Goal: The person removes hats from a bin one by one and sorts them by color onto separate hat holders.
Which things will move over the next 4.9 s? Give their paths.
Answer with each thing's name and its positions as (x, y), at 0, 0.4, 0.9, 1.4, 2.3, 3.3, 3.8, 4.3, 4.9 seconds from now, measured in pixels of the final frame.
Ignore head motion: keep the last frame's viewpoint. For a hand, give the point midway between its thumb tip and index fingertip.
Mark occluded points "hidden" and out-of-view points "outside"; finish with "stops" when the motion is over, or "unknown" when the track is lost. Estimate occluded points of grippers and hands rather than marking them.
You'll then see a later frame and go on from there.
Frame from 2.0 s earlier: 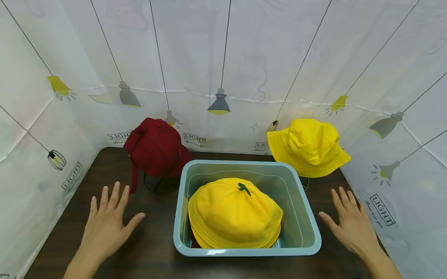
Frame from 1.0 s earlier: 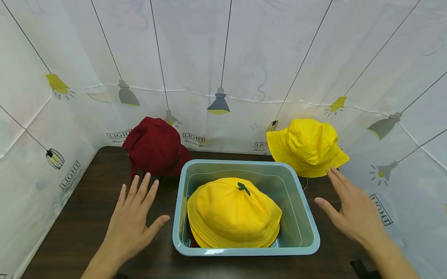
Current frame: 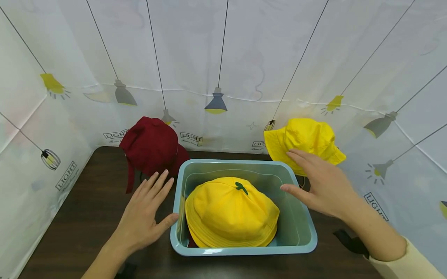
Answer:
yellow bucket hat with green sprout: (233, 210) (233, 210) (233, 210) (233, 210) (231, 211) (236, 208) (241, 199) (249, 188) (266, 169)
right hand: (288, 170) (271, 175) (256, 182) (245, 188) (238, 192) (250, 183) (258, 174) (270, 163) (291, 142)

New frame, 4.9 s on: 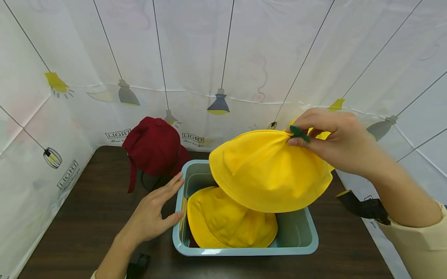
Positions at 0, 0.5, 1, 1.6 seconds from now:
yellow bucket hat with green sprout: (270, 170) (288, 153) (305, 137) (330, 117)
right hand: (296, 143) (315, 121) (335, 101) (363, 77)

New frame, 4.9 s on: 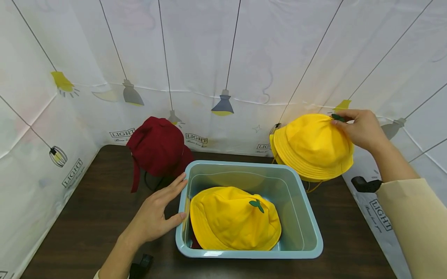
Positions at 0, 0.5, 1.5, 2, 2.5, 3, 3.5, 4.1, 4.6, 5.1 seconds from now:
right hand: (335, 119) (331, 121) (333, 121) (321, 135) (307, 152) (289, 166) (274, 180) (260, 198) stops

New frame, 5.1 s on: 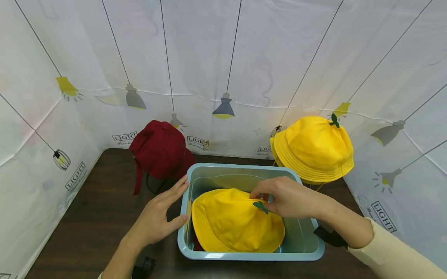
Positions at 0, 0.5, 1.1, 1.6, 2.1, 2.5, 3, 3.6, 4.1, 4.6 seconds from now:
yellow bucket hat with green sprout: (238, 221) (241, 219) (244, 212) (249, 205) (253, 198) (270, 193) (286, 180) (301, 162) (310, 152) (324, 136)
right hand: (261, 203) (266, 194) (274, 186) (284, 177) (290, 168) (297, 163) (315, 150) (333, 128) (345, 114) (358, 93)

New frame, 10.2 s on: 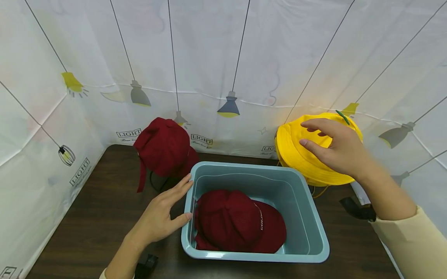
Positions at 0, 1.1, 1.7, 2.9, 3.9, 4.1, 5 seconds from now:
right hand: (305, 135) (265, 164) (251, 179) (239, 205) (238, 207) (239, 208) (242, 204)

